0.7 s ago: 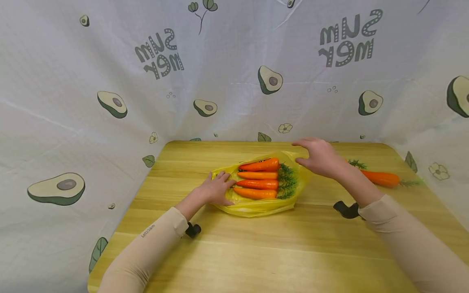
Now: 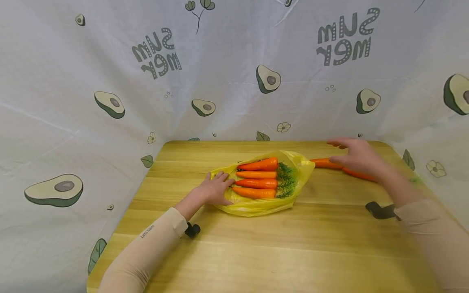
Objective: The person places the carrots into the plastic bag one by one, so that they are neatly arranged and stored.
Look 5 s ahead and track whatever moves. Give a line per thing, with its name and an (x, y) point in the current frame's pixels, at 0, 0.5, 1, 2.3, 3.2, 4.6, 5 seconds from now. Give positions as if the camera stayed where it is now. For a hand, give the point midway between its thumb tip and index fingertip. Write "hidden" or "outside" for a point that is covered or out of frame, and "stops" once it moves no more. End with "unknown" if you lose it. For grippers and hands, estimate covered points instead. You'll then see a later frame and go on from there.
glossy red-orange carrot: (364, 175) (364, 175) (364, 175) hidden (368, 176) (365, 169) (358, 164)
right hand: (338, 151) (360, 160) (375, 165) unknown

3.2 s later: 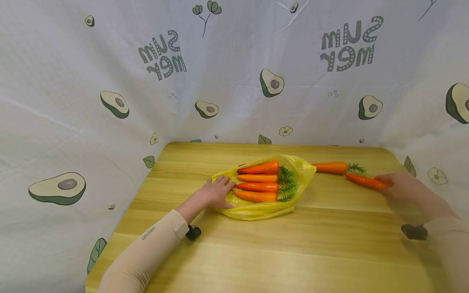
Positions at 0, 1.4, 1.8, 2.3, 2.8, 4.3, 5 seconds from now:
glossy red-orange carrot: (369, 181) (367, 174) (360, 169) (350, 162) (340, 155) (277, 153) (257, 164)
right hand: (391, 185) (389, 178) (381, 172) (370, 165) (359, 158) (293, 156) (273, 165)

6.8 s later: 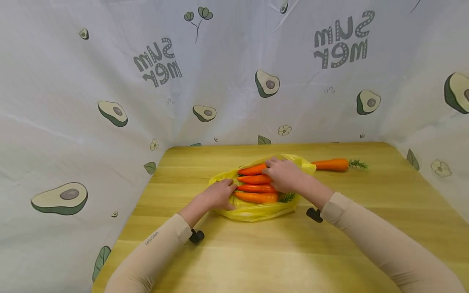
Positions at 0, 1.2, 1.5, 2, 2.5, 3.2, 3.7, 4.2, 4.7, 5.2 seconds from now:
orange carrot with green top: (331, 164) (331, 164) (331, 164) (331, 164) (331, 164) (331, 164) (325, 166) (325, 166) (323, 161) (318, 156)
right hand: (277, 180) (294, 155) (307, 149) (322, 148) (329, 153) (338, 161) (344, 166) (345, 167) (345, 164) (344, 158)

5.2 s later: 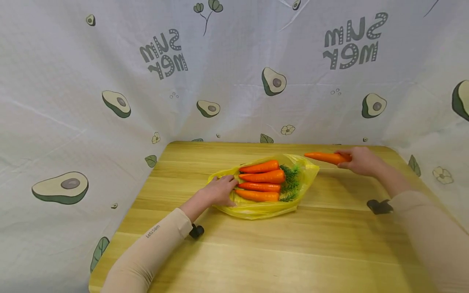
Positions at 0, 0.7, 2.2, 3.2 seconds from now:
orange carrot with green top: (327, 158) (324, 149) (270, 166) (264, 182)
right hand: (347, 160) (343, 153) (288, 170) (284, 186)

